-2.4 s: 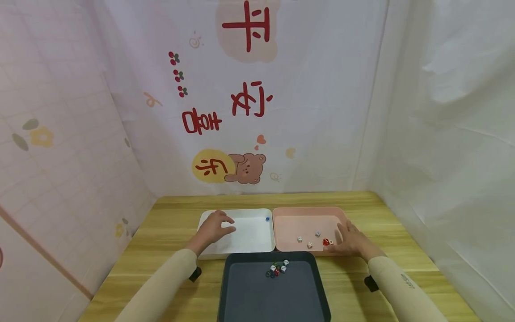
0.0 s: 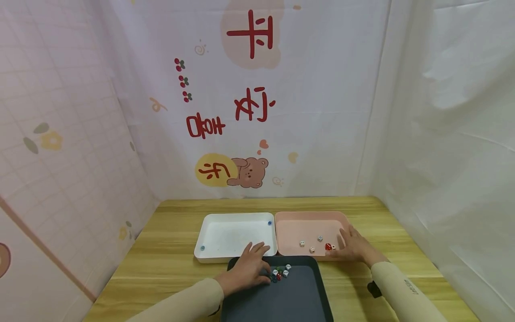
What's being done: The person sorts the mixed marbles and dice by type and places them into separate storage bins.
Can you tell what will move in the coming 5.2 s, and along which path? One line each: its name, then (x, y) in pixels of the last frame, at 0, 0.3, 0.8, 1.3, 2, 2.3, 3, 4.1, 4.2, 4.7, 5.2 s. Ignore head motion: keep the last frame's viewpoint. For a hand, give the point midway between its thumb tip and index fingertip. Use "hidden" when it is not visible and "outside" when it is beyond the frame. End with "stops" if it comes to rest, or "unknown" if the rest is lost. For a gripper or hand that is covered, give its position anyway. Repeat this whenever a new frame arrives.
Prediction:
green glass marble: (270, 277) (270, 277) (269, 273) (261, 252) (247, 231) (244, 230) (267, 249) (267, 249) (267, 249) hidden hidden

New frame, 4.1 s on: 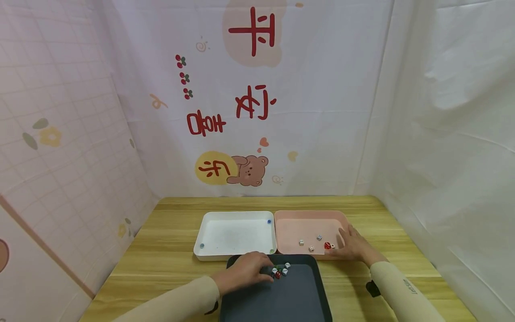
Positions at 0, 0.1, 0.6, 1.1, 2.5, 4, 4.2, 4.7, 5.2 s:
blue glass marble: (272, 276) (272, 276) (272, 277) (272, 277) (272, 270) (241, 230) (238, 229) (227, 226) (212, 221)
left hand: (274, 277) (274, 278) (274, 282) (273, 282) (273, 274) (241, 234) (238, 232) (243, 234) (257, 241)

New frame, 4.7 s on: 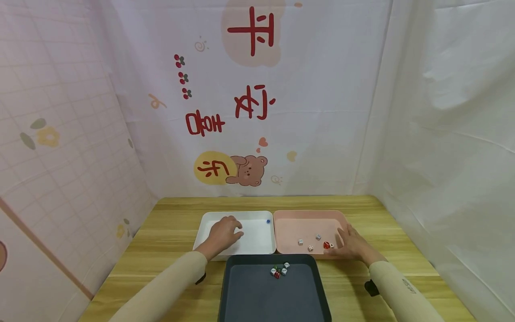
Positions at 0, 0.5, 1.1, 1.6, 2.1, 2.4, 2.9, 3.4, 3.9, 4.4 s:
blue glass marble: (225, 226) (210, 222) stops
white die: (274, 270) (274, 270) (274, 270) (274, 270) (274, 270) (274, 270) (274, 270) (273, 272) (271, 273) (273, 259)
left hand: (242, 234) (257, 241) (273, 255) (276, 270) (275, 276) (276, 274) (274, 275) (273, 277) (273, 276) (273, 263)

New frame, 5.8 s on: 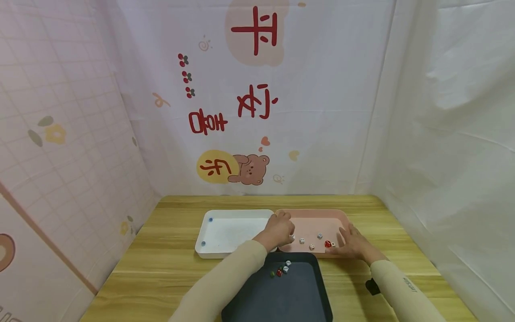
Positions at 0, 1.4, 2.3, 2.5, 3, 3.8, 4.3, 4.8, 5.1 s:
green glass marble: (272, 275) (272, 275) (272, 275) (272, 275) (272, 275) (274, 273) (273, 274) (270, 268) (266, 255)
left hand: (293, 241) (283, 250) (269, 266) (271, 270) (275, 274) (275, 277) (275, 279) (271, 271) (267, 260)

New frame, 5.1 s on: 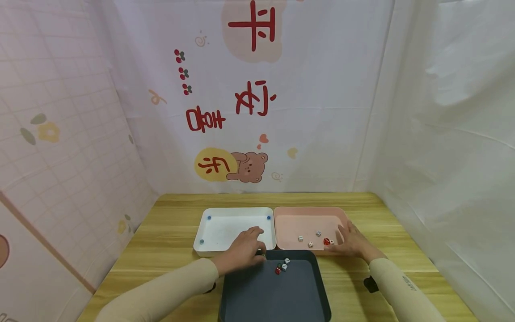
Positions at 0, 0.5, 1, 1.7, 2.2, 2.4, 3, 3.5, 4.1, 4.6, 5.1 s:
green glass marble: (265, 254) (256, 240) (243, 232) (236, 230) hidden hidden hidden hidden hidden hidden hidden
left hand: (265, 259) (256, 244) (243, 236) (236, 235) (242, 237) (244, 237) (246, 238) (248, 241) (252, 244) (264, 251) (275, 262)

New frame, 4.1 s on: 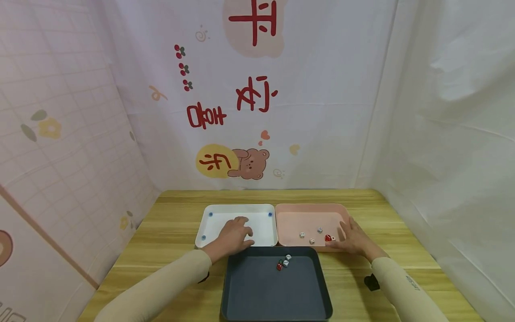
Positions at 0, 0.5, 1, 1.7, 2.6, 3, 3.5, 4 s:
red die: (279, 267) (279, 267) (279, 267) (279, 267) (279, 266) (279, 257) (278, 232) (287, 225)
left hand: (253, 241) (265, 248) (277, 259) (283, 269) (280, 273) (279, 264) (280, 238) (288, 229)

